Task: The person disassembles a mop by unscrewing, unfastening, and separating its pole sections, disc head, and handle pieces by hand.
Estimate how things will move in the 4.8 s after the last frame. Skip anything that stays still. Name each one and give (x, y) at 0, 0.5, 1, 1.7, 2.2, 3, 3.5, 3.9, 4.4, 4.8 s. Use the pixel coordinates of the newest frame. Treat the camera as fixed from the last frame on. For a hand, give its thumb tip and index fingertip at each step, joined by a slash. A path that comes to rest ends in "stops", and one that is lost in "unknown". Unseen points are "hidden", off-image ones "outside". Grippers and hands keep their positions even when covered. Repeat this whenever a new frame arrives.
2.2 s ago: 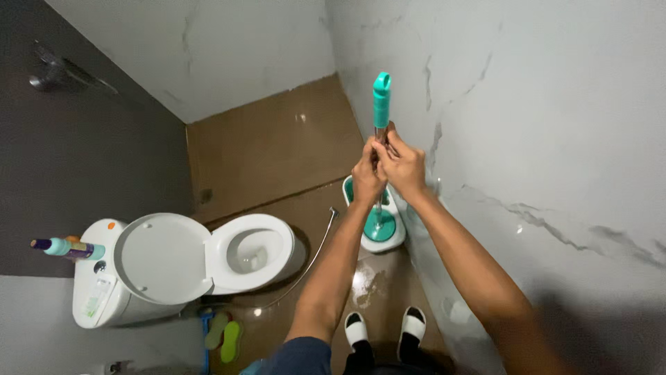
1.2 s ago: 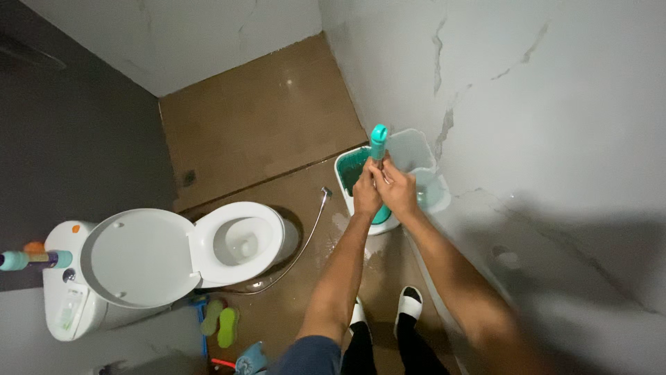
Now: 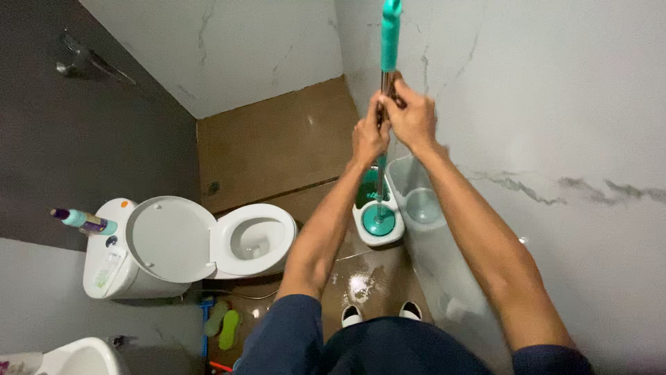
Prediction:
teal spin mop with steel pole: (384, 141) (380, 154) (382, 150) (379, 145) (377, 152) (375, 168) (377, 166) (377, 149) stops
left hand: (387, 120)/(377, 91) (383, 120)/(374, 85) (386, 122)/(377, 90) (384, 129)/(375, 100) (380, 147)/(373, 128) (379, 168)/(372, 152) (379, 162)/(375, 143) (378, 134)/(373, 108) (383, 110)/(373, 76) (381, 110)/(371, 76)
right hand: (383, 99)/(388, 92) (378, 96)/(388, 94) (380, 97)/(387, 89) (377, 108)/(384, 96) (373, 135)/(379, 128) (372, 159)/(376, 155) (374, 155)/(380, 152) (373, 117)/(383, 104) (376, 85)/(384, 76) (373, 81)/(382, 78)

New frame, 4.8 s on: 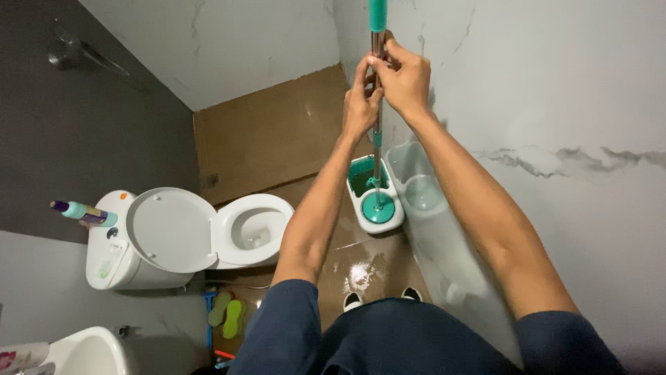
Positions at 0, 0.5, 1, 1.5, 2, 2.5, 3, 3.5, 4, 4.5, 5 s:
teal spin mop with steel pole: (378, 127) (377, 123) (377, 129) (377, 130) (375, 142) (372, 146) (374, 151) (370, 117) (353, 101) (304, 112) (253, 120)
left hand: (379, 89)/(368, 54) (381, 94)/(369, 63) (379, 103)/(367, 76) (378, 125)/(369, 99) (378, 142)/(369, 125) (378, 148)/(366, 133) (374, 148)/(366, 131) (371, 101)/(359, 75) (345, 40)/outside (276, 27)/(265, 13) (242, 91)/(200, 59)
right hand: (370, 58)/(380, 54) (373, 66)/(381, 60) (372, 82)/(382, 82) (372, 104)/(380, 103) (371, 131)/(376, 123) (368, 134)/(372, 125) (369, 140)/(375, 142) (366, 76)/(374, 76) (336, 5)/(336, 4) (291, 59)/(276, 21) (217, 56)/(213, 41)

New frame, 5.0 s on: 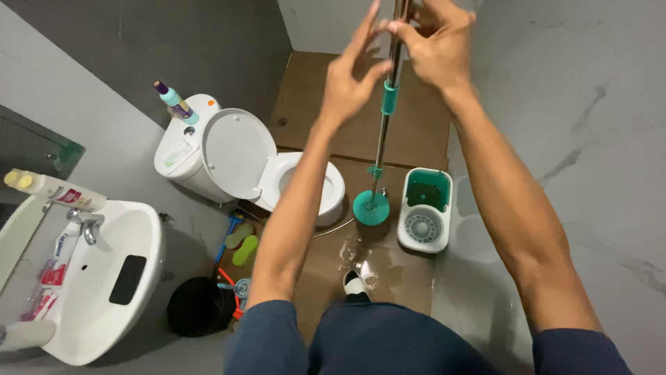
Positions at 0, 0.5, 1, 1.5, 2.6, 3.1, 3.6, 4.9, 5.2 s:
teal spin mop with steel pole: (388, 102) (363, 89) (315, 61) (289, 41) (228, 28) (213, 36) (183, 40) (147, 47) (145, 48)
left hand: (390, 67)/(370, 17) (375, 109)/(365, 92) (321, 34)/(298, 19) (287, 10)/outside (238, 47)/(220, 30) (226, 56)/(181, 50) (202, 57)/(151, 51) (168, 66)/(139, 59) (165, 67)/(138, 61)
right hand: (392, 21)/(398, 5) outside (326, 68)/(320, 36) (295, 55)/(294, 55) (226, 28)/(216, 15) (210, 34)/(198, 21) (182, 43)/(167, 26) (141, 44)/(123, 28) (138, 44)/(121, 29)

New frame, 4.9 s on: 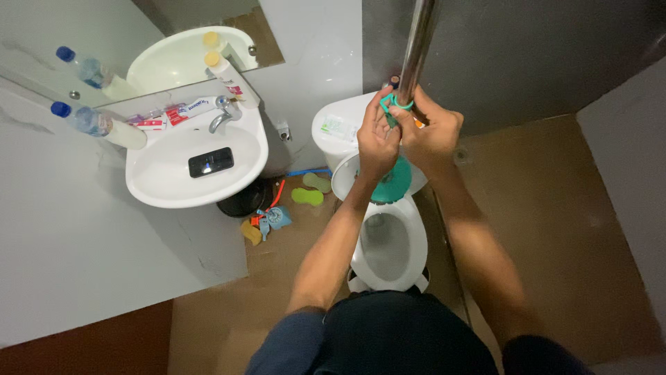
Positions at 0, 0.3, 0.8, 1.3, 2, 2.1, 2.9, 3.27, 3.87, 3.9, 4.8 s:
teal spin mop with steel pole: (404, 99) (401, 97) (396, 92) (398, 88) (400, 90) (399, 89) (400, 94) (404, 115) (405, 158) (405, 158) (492, 168)
left hand: (401, 123)/(388, 87) (398, 118)/(387, 86) (397, 114)/(385, 84) (400, 110)/(390, 81) (402, 112)/(392, 87) (402, 112)/(392, 87) (402, 118)/(391, 90) (401, 136)/(393, 108) (401, 172)/(393, 144) (401, 173)/(393, 145) (471, 192)/(469, 163)
right hand: (396, 105)/(403, 75) (394, 100)/(401, 72) (390, 96)/(396, 68) (391, 88)/(402, 60) (389, 89)/(400, 64) (389, 89)/(399, 66) (394, 97)/(401, 87) (393, 126)/(403, 105) (394, 176)/(410, 150) (394, 178)/(410, 152) (492, 181)/(514, 161)

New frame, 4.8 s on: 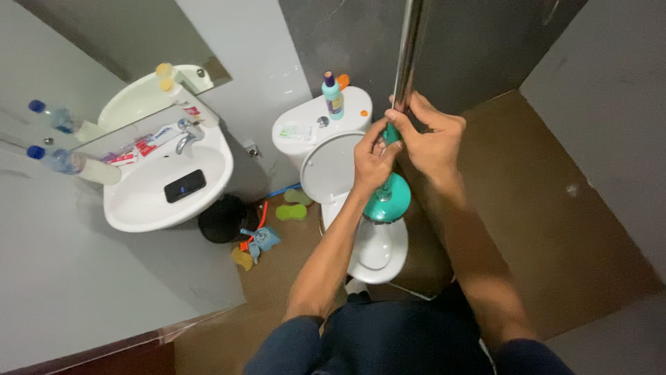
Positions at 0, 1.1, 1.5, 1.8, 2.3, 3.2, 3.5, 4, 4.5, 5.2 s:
teal spin mop with steel pole: (399, 110) outside outside outside outside outside (588, 7) (564, 26) (562, 7) (529, 20)
left hand: (398, 143)/(389, 117) (547, 39)/(531, 18) (546, 29)/(529, 12) (540, 42)/(524, 29) outside (588, 12)/outside (579, 19)/(565, 4) (564, 38)/(546, 29) (523, 65)/(498, 59) (516, 45)/(506, 37)
right hand: (389, 112)/(399, 91) outside outside outside outside outside outside (574, 9)/outside outside outside

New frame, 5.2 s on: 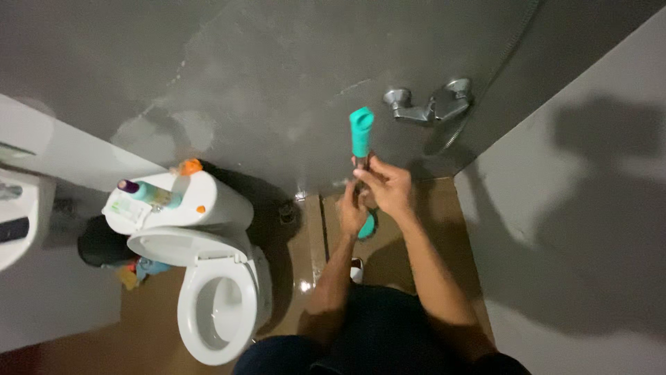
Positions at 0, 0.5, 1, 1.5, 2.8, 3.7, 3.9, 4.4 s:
teal spin mop with steel pole: (361, 182) (404, 182) (489, 176) (504, 181) (372, 211) (517, 196) (510, 198) (443, 207)
left hand: (363, 192)/(357, 179) (403, 187)/(399, 178) (480, 177)/(479, 169) (492, 186)/(489, 169) (373, 211)/(366, 198) (512, 195)/(497, 182) (508, 197)/(493, 181) (439, 210)/(429, 193)
right hand: (359, 173)/(359, 159) (418, 175)/(412, 163) (509, 171)/(506, 164) (525, 175)/(533, 165) (384, 210)/(390, 210) (536, 192)/(551, 190) (524, 192)/(541, 192) (446, 202)/(453, 187)

